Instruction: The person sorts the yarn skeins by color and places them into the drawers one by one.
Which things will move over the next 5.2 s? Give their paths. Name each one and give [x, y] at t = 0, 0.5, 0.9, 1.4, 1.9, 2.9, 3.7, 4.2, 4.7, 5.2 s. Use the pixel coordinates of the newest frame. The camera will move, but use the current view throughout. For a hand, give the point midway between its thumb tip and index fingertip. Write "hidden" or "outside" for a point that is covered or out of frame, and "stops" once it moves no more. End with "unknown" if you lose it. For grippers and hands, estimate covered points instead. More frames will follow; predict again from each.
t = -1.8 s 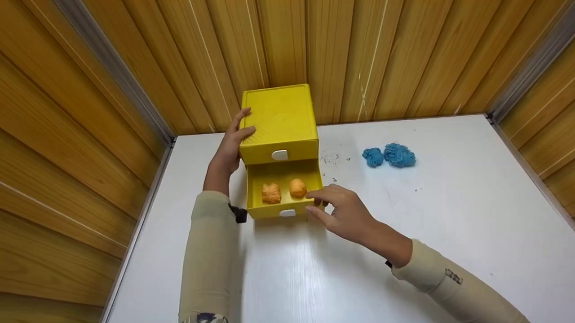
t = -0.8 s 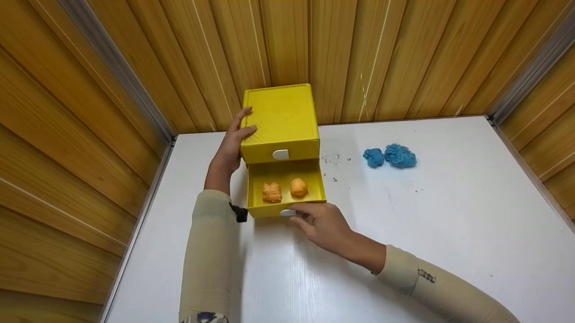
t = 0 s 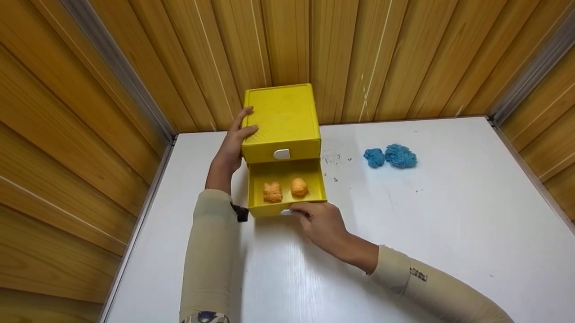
yellow plastic drawer with white handle: [287, 194] [285, 192] [284, 187] [284, 180] [283, 171] stops
right hand: [294, 214] [295, 211] [293, 203] [293, 187] [293, 176] [293, 171] [295, 173] [298, 188] [293, 188] [292, 187]

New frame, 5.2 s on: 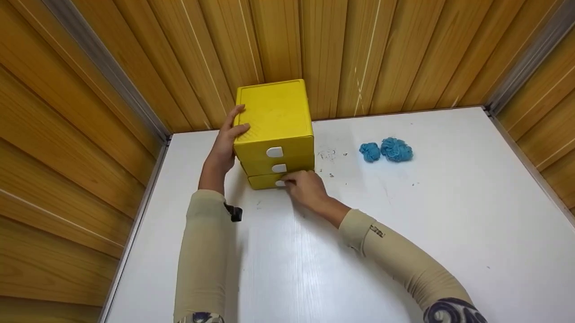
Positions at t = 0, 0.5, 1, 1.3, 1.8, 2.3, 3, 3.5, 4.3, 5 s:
yellow plastic drawer with white handle: [279, 181] [279, 182] [280, 186] [281, 189] [282, 196] [283, 203] stops
right hand: [287, 184] [285, 185] [285, 193] [284, 201] [288, 217] [288, 231] [289, 235] [306, 230] [359, 198] [372, 171]

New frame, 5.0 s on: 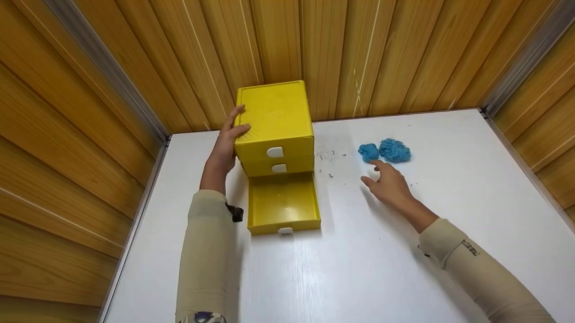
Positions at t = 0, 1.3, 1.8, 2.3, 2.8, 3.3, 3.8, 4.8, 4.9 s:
small blue yarn skein: [368, 153] [365, 155] [363, 156] [362, 156] [361, 157] [361, 157] [363, 162] [335, 175] [331, 177]
right hand: [371, 172] [371, 157] [371, 157] [370, 158] [370, 158] [369, 159] [371, 163] [342, 178] [338, 180]

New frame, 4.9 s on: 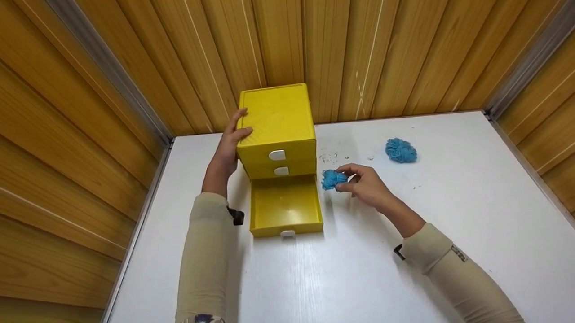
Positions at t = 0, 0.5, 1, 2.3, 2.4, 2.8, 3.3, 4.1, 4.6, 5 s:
small blue yarn skein: [333, 180] [305, 189] [281, 195] [273, 205] stops
right hand: [340, 183] [312, 191] [287, 197] [279, 204] [280, 203] [284, 194] [331, 178] [388, 179] [412, 167] [417, 161]

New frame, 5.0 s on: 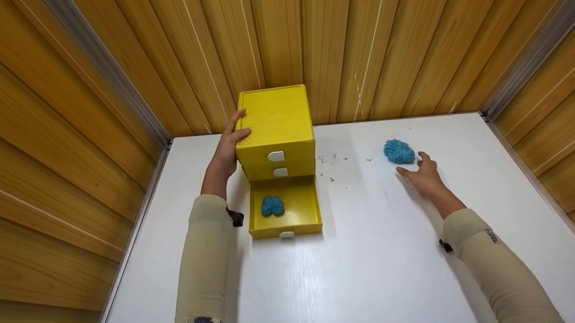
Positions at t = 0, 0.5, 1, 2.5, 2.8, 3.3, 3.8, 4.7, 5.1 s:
large blue yarn skein: [399, 152] [399, 150] [392, 150] [390, 152] [389, 154] [381, 158] [369, 173] [343, 190] [317, 195]
right hand: [415, 162] [407, 151] [402, 155] [400, 155] [397, 158] [391, 164] [380, 179] [355, 197] [328, 199]

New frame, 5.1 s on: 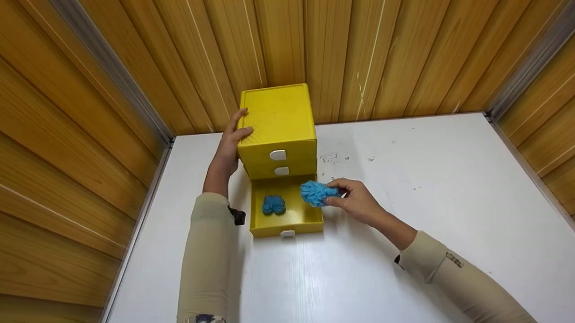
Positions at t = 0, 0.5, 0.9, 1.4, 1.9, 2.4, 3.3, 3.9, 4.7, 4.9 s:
large blue yarn skein: [318, 194] [290, 199] [289, 203] [284, 205] [285, 204] stops
right hand: [329, 198] [301, 200] [300, 203] [292, 204] [295, 203] [305, 204] [299, 237] [295, 237] [292, 229] [293, 222]

